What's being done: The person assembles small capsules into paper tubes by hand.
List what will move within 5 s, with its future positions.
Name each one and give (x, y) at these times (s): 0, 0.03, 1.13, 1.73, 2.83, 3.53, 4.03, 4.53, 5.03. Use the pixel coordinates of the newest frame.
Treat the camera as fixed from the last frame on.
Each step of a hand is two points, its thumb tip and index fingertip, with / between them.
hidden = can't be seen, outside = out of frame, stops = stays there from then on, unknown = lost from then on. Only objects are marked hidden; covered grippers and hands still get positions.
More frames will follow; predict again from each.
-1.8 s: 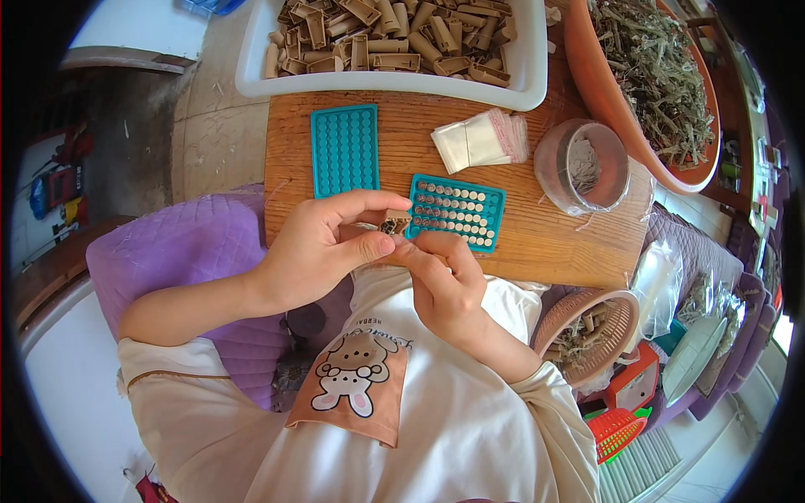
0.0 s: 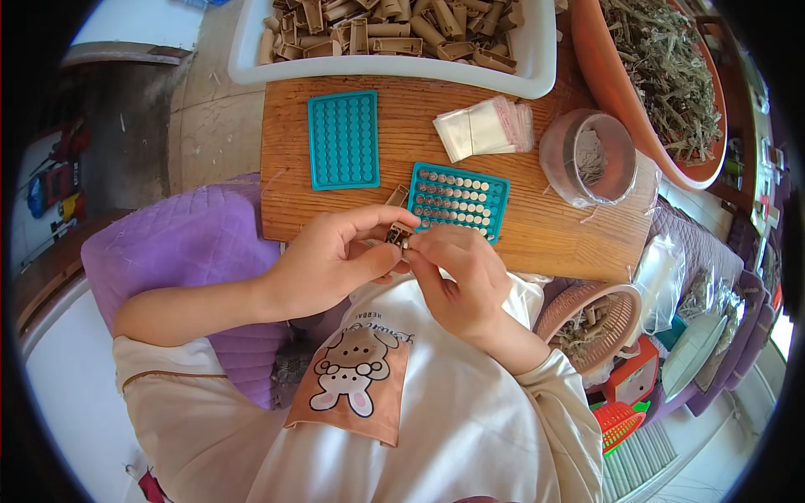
brown half-tube shell with LED string: (399, 235) (396, 235) (399, 226) (400, 220) (378, 192) (388, 187) (387, 193) (388, 192) (361, 185)
left hand: (396, 253)/(416, 225) (395, 251)/(415, 223) (398, 238)/(413, 218) (392, 235)/(410, 207) (363, 203)/(384, 183) (375, 202)/(395, 182) (377, 210)/(394, 183) (392, 203)/(410, 185) (370, 164)/(390, 168)
right hand: (422, 244)/(435, 241) (416, 244)/(428, 242) (472, 239)/(482, 214) (413, 235)/(428, 226) (377, 204)/(400, 191) (389, 207)/(406, 191) (395, 203)/(409, 191) (395, 194)/(400, 157) (411, 208)/(398, 193)

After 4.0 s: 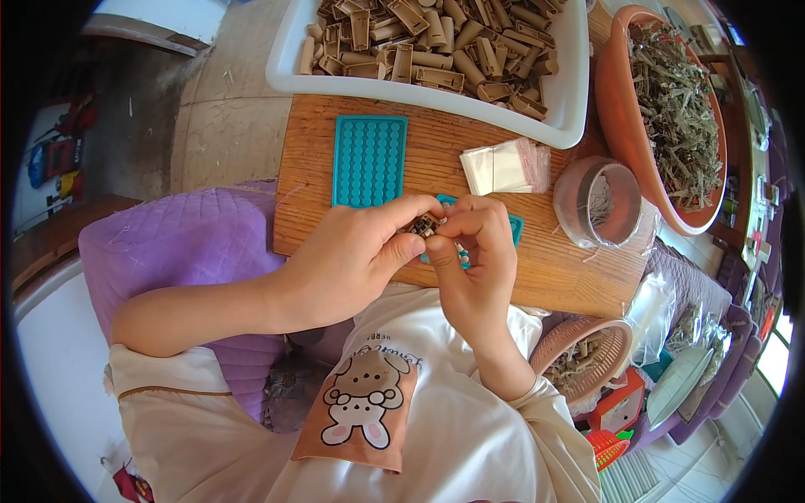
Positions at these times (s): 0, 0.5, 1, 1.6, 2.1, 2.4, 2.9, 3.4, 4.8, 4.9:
brown half-tube shell with LED string: (424, 226) (426, 225) (401, 216) (419, 188) (415, 175) (418, 165) (413, 174) (396, 179) (414, 230) (410, 221)
brown half-tube cover: hidden hidden hidden hidden (478, 217) (443, 174) (420, 182) (400, 187) (421, 233) (417, 224)
small plastic insulating tab: hidden hidden hidden hidden hidden hidden hidden hidden (617, 203) (581, 205)
left hand: (414, 243)/(431, 218) (432, 238)/(445, 221) (415, 197)/(429, 202) (422, 208)/(444, 173) (403, 166)/(430, 135) (407, 173)/(422, 135) (425, 204)/(432, 153) (423, 219)/(424, 181) (412, 199)/(439, 204) (405, 187)/(434, 200)
right hand: (429, 237)/(447, 227) (432, 229)/(438, 192) (430, 239)/(421, 222) (437, 265)/(420, 243) (465, 246)/(469, 207) (434, 206)/(447, 174) (394, 203)/(415, 170) (385, 222)/(393, 190) (621, 201)/(619, 199) (592, 201)/(591, 198)

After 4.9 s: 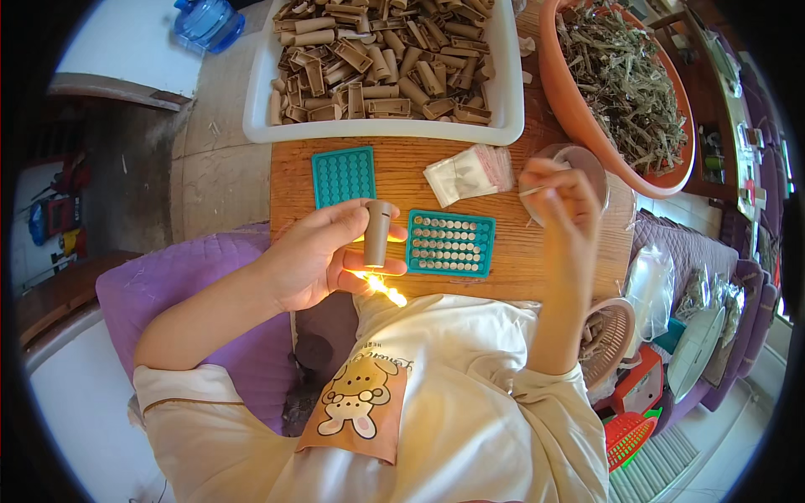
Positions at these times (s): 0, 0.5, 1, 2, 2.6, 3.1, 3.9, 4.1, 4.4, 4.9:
brown half-tube shell with LED string: (375, 234) (378, 237) (370, 236) (478, 239) hidden hidden hidden hidden hidden hidden
brown half-tube cover: (380, 235) (383, 238) (375, 237) (481, 241) hidden hidden hidden hidden hidden hidden
brown half-tube shell: hidden hidden hidden hidden hidden hidden (350, 226) (341, 230) (348, 244) (345, 234)
small plastic insulating tab: (531, 191) (398, 218) (386, 221) hidden hidden hidden hidden hidden hidden hidden
left hand: (364, 206)/(394, 214) (362, 207)/(395, 212) (363, 209)/(387, 216) (363, 204)/(382, 210) (380, 242)/(389, 243) (374, 232)/(385, 232) (350, 197)/(370, 208) (348, 192)/(362, 229) (367, 212)/(357, 257) (358, 196)/(363, 243)
right hand: (541, 184)/(539, 182) (412, 217)/(413, 213) (394, 220)/(393, 218) (508, 247)/(510, 233) (611, 254)/(614, 236) (464, 48)/(457, 41) (499, 178)/(490, 160) (657, 116)/(660, 104) (654, 142)/(656, 135) (670, 143)/(668, 134)

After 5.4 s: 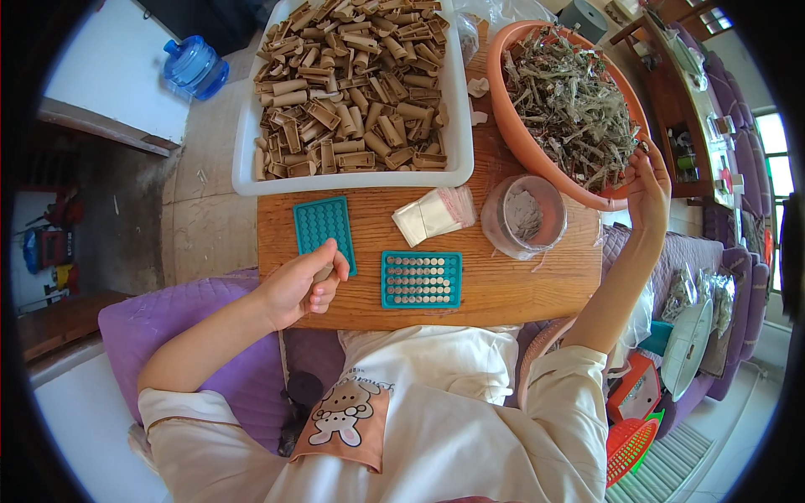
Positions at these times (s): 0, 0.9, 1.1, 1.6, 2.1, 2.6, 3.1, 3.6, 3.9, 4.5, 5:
brown half-tube shell: (323, 272) (329, 290) (326, 285) (322, 278) (331, 268) (322, 267) (336, 267) (350, 270) (346, 266) (325, 245) (326, 251)
LED string light module: (642, 150) (348, 288) (345, 286) (360, 286) (368, 285) (374, 277) (373, 271) (360, 271) (349, 269) (327, 252) (325, 246)
left hand: (331, 238)/(340, 277) (368, 304)/(370, 285) (363, 301)/(360, 285) (362, 294)/(356, 278) (340, 275)/(350, 256) (326, 257)/(339, 256) (334, 253)/(359, 256) (347, 274)/(357, 252) (346, 273)/(354, 252) (317, 235)/(333, 224) (316, 238)/(333, 227)
right hand: (650, 152)/(643, 138) (383, 307)/(371, 278) (381, 304)/(368, 278) (377, 298)/(369, 280) (376, 293)/(377, 278) (384, 284)/(385, 272) (379, 280)/(385, 271) (366, 280)/(372, 272) (359, 283)/(360, 274) (343, 272)/(348, 260) (341, 278)/(346, 241)

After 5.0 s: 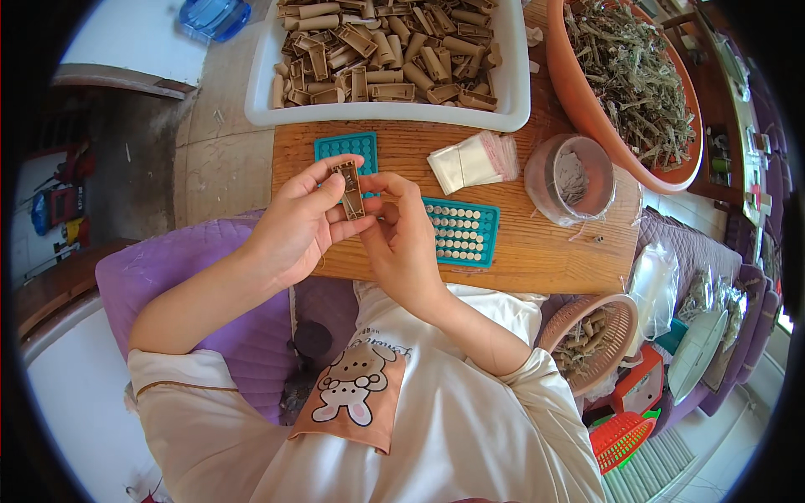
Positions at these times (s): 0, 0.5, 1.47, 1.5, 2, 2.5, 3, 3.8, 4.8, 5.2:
brown half-tube shell: (350, 190) (370, 207) (383, 239) (383, 239) (384, 241) (388, 241) (375, 223) (371, 197) (377, 222) (376, 229)
LED string light module: (350, 184) (372, 210) (386, 231) (386, 231) (388, 231) (390, 233) (376, 214) (371, 185) (378, 212) (378, 220)
left hand: (340, 174)/(360, 163) (369, 216)/(385, 195) (381, 231)/(399, 212) (382, 231)/(400, 213) (383, 232)/(401, 215) (383, 241)/(401, 217) (372, 213)/(386, 197) (365, 181)/(381, 165) (375, 225)/(395, 206) (376, 227)/(394, 215)
right hand: (366, 223)/(376, 180) (362, 224)/(378, 193) (487, 242)/(487, 231) (487, 241)/(486, 230) (514, 243)/(509, 236) (425, 263)/(414, 257) (421, 239)/(415, 225) (385, 266)/(380, 253) (397, 230)/(393, 217) (497, 244)/(501, 227)

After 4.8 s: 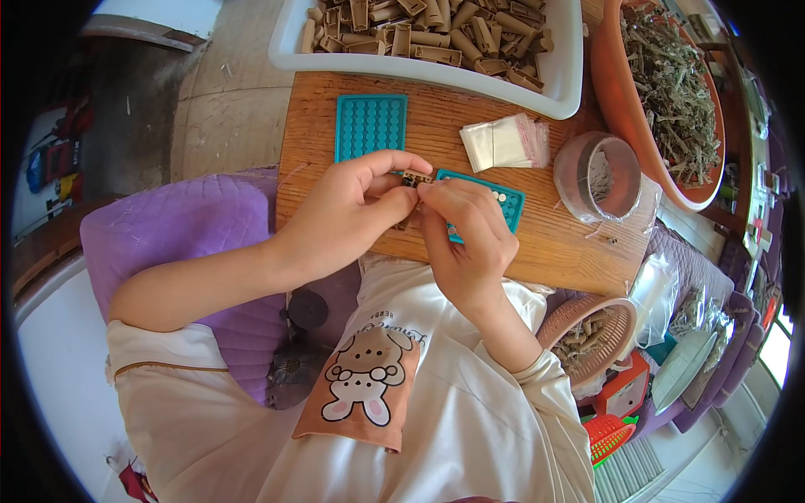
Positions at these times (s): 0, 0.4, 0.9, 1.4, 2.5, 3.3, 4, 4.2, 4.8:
brown half-tube shell: (410, 191) (408, 200) (410, 216) (425, 228) (410, 231) (430, 232) (420, 229) (416, 225) (417, 242)
LED string light module: (413, 181) (412, 190) (415, 205) (428, 223) (416, 223) (431, 230) (421, 228) (416, 225) (418, 241)
left hand: (408, 195)/(431, 176) (409, 197)/(428, 186) (414, 209)/(429, 201) (423, 236)/(441, 214) (415, 231)/(430, 225) (421, 243)/(441, 219) (407, 239)/(430, 209) (405, 235)/(428, 207) (417, 253)/(423, 235)
right hand: (431, 203)/(433, 188) (518, 231)/(525, 213) (499, 236)/(502, 222) (456, 240)/(476, 233) (500, 249)/(504, 233) (447, 241)/(456, 230) (427, 238)/(440, 233) (425, 235)/(434, 226) (414, 251)/(421, 209)

